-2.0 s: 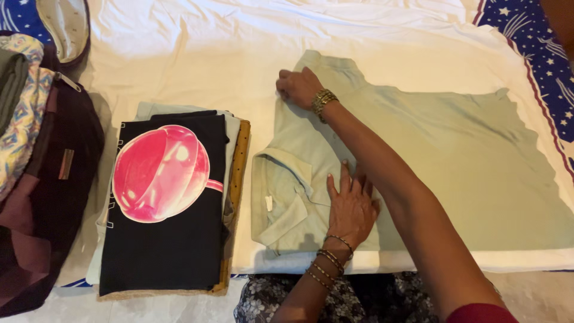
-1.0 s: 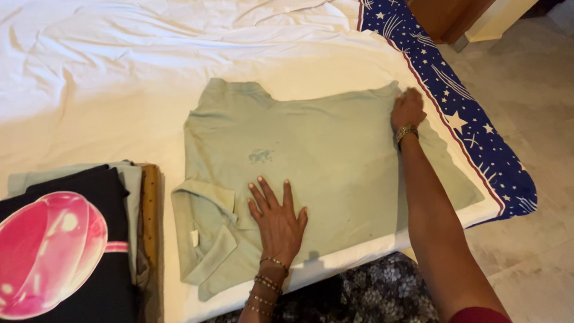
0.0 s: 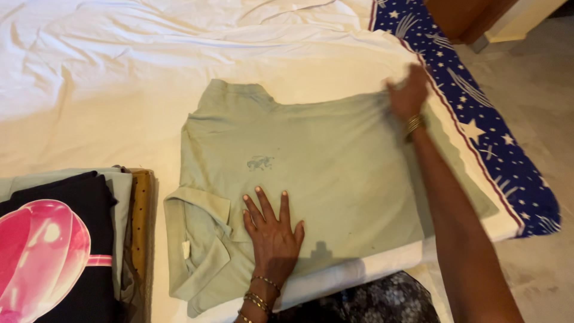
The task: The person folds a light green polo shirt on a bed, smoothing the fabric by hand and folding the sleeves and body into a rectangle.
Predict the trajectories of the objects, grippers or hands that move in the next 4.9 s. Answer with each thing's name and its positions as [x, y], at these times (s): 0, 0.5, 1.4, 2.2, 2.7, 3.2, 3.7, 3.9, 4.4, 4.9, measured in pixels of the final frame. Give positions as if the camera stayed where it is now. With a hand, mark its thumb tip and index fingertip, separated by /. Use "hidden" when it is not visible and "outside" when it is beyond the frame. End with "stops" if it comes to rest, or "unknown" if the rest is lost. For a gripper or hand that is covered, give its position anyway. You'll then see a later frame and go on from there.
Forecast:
left hand: [300, 221]/[283, 191] [303, 224]/[284, 193] [293, 227]/[286, 199] [287, 227]/[278, 198] [289, 225]/[279, 196] [289, 223]/[281, 195] [288, 234]/[280, 207] [289, 238]/[285, 211] [287, 236]/[283, 210] [291, 228]/[284, 205]
right hand: [387, 81]/[411, 63] [401, 120]/[414, 98] [469, 191]/[503, 190] [400, 107]/[416, 92] [427, 84]/[433, 87] [433, 84]/[443, 73] [349, 201]/[359, 174] [396, 216]/[405, 197] [483, 207]/[492, 212] [508, 226]/[523, 221]

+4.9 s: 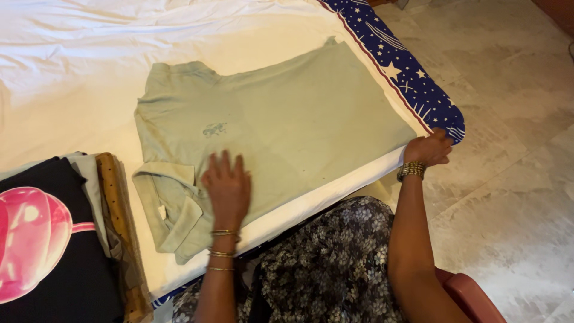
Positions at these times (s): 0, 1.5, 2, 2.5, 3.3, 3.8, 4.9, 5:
light green polo shirt: [272, 136] [279, 139] [279, 139] [284, 135] [284, 134] [323, 216] [284, 137] [282, 137]
left hand: [249, 173]/[238, 154] [319, 210]/[318, 183] [234, 187]/[216, 169] [171, 251]/[137, 258] [182, 238]/[161, 224] outside [207, 240]/[154, 241] [212, 240]/[160, 232]
right hand: [424, 140]/[433, 134] [397, 144]/[415, 136] [379, 146]/[392, 134] [405, 145]/[421, 140] [416, 134]/[412, 125] outside [414, 155]/[418, 159] [408, 154]/[401, 164]

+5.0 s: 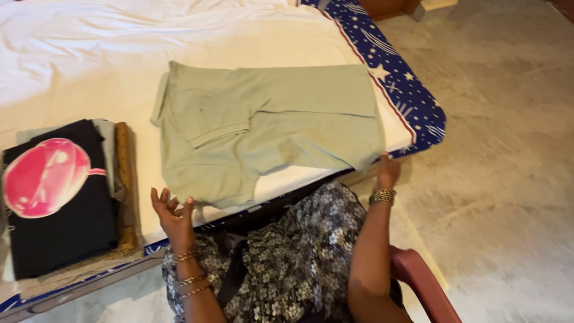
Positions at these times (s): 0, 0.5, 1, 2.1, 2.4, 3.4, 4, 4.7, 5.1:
light green polo shirt: [267, 126] [270, 127] [268, 130] [270, 133] [279, 134] [277, 139] [278, 141] [277, 141] [272, 135]
left hand: [192, 198]/[152, 187] [197, 203]/[175, 185] [203, 210]/[166, 197] [191, 205]/[178, 195] [189, 212]/[180, 204] [199, 152]/[178, 148] [203, 150]/[198, 143] [200, 148]/[198, 139] [190, 143]/[187, 132]
right hand: [384, 148]/[379, 157] [384, 153]/[394, 151] [368, 148]/[385, 134] [398, 151]/[381, 157] [410, 149]/[426, 143] [345, 135]/[354, 123] [359, 117]/[362, 112] [363, 117]/[368, 114] [368, 107]/[378, 98]

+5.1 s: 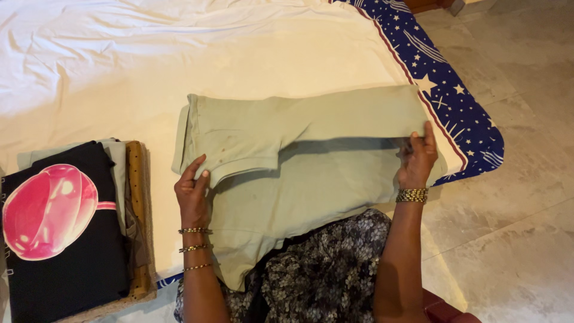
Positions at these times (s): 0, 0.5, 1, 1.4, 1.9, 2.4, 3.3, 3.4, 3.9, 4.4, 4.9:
light green polo shirt: [301, 161] [303, 163] [301, 168] [304, 170] [300, 173] [307, 124] [307, 155] [306, 153] [300, 155] stops
left hand: [209, 172]/[205, 158] [215, 172]/[220, 167] [234, 192]/[239, 187] [238, 217]/[250, 189] [225, 145]/[227, 126] outside [221, 134]/[226, 127] [220, 133]/[223, 123] [220, 135]/[198, 121] [240, 176]/[229, 152] [187, 165]/[161, 149]
right hand: [416, 134]/[427, 123] [410, 137]/[419, 129] [429, 135]/[432, 136] [431, 136]/[444, 130] [424, 122]/[434, 114] [430, 28]/[443, 15] [406, 95]/[409, 86] [403, 97]/[407, 87] [404, 103]/[427, 92] [342, 152]/[348, 123] [397, 134]/[411, 121]

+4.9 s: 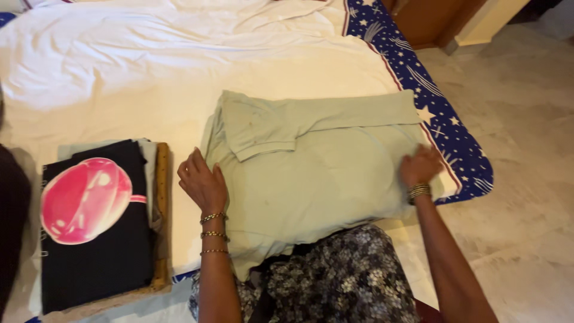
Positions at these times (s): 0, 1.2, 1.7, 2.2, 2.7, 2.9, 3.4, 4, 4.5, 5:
left hand: [217, 169]/[198, 152] [232, 160]/[226, 144] [233, 163]/[223, 152] [232, 165]/[220, 152] [231, 162]/[214, 149] [232, 163]/[213, 149] [232, 165]/[211, 150] [226, 163]/[214, 147] [226, 169]/[207, 153] [215, 171]/[203, 152]
right hand: [407, 156]/[420, 146] [259, 157]/[261, 135] [260, 122]/[259, 120] [252, 124]/[254, 106] [252, 125]/[247, 115] [235, 147]/[228, 127] [227, 154]/[219, 135] [239, 166]/[229, 148] [213, 138]/[209, 122] [256, 209]/[249, 185]

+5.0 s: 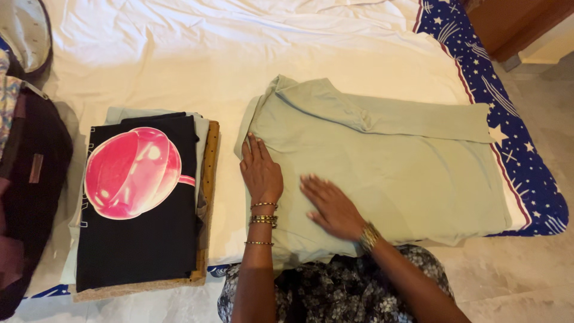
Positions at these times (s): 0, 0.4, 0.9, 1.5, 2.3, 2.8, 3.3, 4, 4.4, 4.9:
light green polo shirt: [370, 172] [370, 172] [370, 172] [370, 172] [370, 172] [359, 181] [362, 181] [372, 177] stops
left hand: [266, 161]/[258, 138] [270, 160]/[266, 139] [262, 160]/[258, 143] [324, 174]/[316, 149] stops
right hand: [305, 211]/[301, 184] [272, 138]/[278, 113] [405, 164]/[424, 144] [352, 196]/[355, 165] [376, 183]/[377, 157] [513, 183]/[514, 180] [505, 176]/[507, 180] [484, 161]/[484, 157] [471, 150]/[491, 143] [439, 161]/[436, 151]

